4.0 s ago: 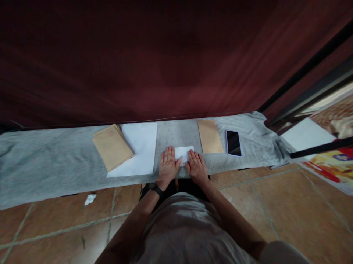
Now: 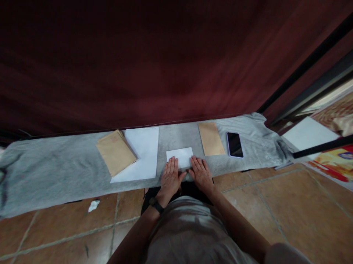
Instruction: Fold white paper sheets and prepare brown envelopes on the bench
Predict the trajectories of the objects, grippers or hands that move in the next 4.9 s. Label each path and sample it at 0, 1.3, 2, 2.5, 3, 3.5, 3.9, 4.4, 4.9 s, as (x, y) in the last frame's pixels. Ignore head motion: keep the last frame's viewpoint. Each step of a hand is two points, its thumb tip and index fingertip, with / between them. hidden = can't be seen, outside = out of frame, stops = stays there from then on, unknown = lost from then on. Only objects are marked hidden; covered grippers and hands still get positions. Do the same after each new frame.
left hand: (185, 173)/(177, 159) (174, 163)/(170, 153) (189, 156)/(190, 149) (191, 155)/(191, 147) (191, 170)/(192, 160) (180, 163)/(174, 153) (180, 164)/(175, 154) (188, 176)/(186, 163) (182, 177)/(180, 164)
right hand: (190, 171)/(190, 159) (188, 160)/(189, 150) (189, 163)/(189, 154) (191, 178)/(190, 166) (192, 178)/(190, 168) (192, 178)/(191, 167) (192, 179)/(191, 167) (193, 178)/(191, 167) (185, 167)/(183, 159)

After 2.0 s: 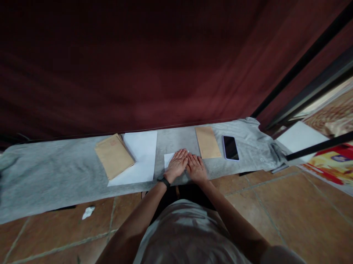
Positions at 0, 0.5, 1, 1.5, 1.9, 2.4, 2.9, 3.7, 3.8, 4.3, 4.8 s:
left hand: (186, 159)/(187, 152) (188, 158)/(188, 150) (188, 173)/(189, 163) (177, 166)/(171, 156) (177, 168)/(173, 157) (185, 179)/(183, 166) (179, 180)/(177, 167) (176, 180)/(171, 167) (178, 177)/(172, 165) (184, 167)/(176, 156) (182, 167)/(176, 156)
right hand: (186, 166)/(186, 157) (188, 181)/(187, 169) (189, 181)/(187, 171) (189, 181)/(188, 170) (189, 182)/(188, 170) (190, 181)/(188, 170) (182, 170)/(180, 162) (185, 163)/(186, 153) stops

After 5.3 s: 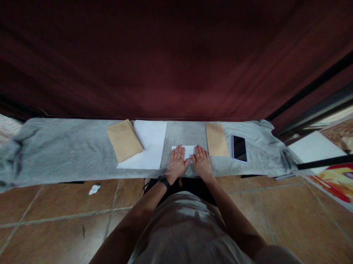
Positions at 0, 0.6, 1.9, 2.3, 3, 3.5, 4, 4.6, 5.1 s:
left hand: (189, 160)/(184, 148) (182, 160)/(181, 149) (185, 169)/(185, 157) (180, 170)/(178, 158) (185, 172)/(185, 159) (180, 172)/(179, 159) (186, 165)/(186, 152) (181, 162)/(179, 151) (183, 159)/(181, 149)
right hand: (193, 157)/(196, 148) (184, 160)/(185, 151) (190, 167)/(190, 157) (195, 169)/(196, 158) (190, 170)/(190, 159) (194, 172)/(194, 160) (191, 164)/(191, 154) (193, 162)/(195, 152) (192, 159)/(193, 150)

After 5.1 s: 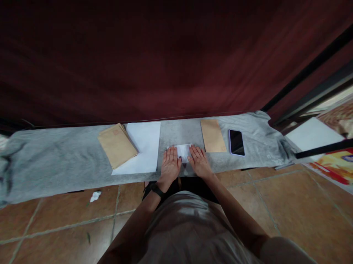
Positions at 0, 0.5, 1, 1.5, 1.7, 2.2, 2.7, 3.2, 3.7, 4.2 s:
folded white paper: (181, 154) (181, 154) (181, 154) (181, 154) (181, 154) (180, 155) (188, 144) (187, 149) (185, 146) (185, 149)
left hand: (179, 160)/(176, 149) (184, 159)/(182, 148) (176, 158)/(172, 147) (174, 156)/(169, 148) (173, 154)/(168, 147) (172, 152)/(171, 149) (174, 147)/(173, 144) (178, 157)/(174, 147) (175, 153)/(171, 154) (172, 157)/(175, 157)
right hand: (189, 158)/(189, 148) (186, 157)/(186, 148) (189, 155)/(191, 146) (188, 157)/(191, 146) (183, 163)/(185, 152) (181, 167)/(185, 153) (191, 150)/(184, 147) (194, 154)/(193, 153) (197, 149)/(197, 149) (203, 146)/(198, 147)

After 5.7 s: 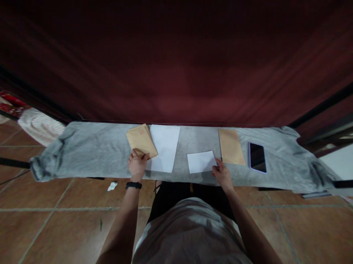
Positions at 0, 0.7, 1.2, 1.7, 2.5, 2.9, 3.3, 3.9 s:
brown envelope: (141, 143) (158, 145) (170, 147) (172, 148) (172, 148) (172, 147) (176, 148) (182, 159)
right hand: (213, 167)/(213, 159) (200, 168)/(199, 158) (197, 170)/(198, 160) (199, 171)/(198, 161) (194, 153)/(196, 148) (195, 149)/(193, 150) (198, 153)/(198, 155) (207, 160)/(208, 162)

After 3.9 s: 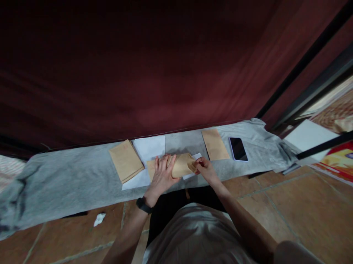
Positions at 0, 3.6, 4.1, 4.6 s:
folded white paper: (192, 166) (192, 166) (192, 165) (199, 156)
brown envelope: (172, 167) (174, 184) (161, 182) (161, 180)
left hand: (179, 175)/(175, 156) (175, 192)/(183, 176) (167, 188)/(166, 169) (167, 188)/(164, 168)
right hand: (195, 162)/(197, 165) (202, 180)/(199, 179) (200, 169)/(204, 163) (209, 160)/(210, 160)

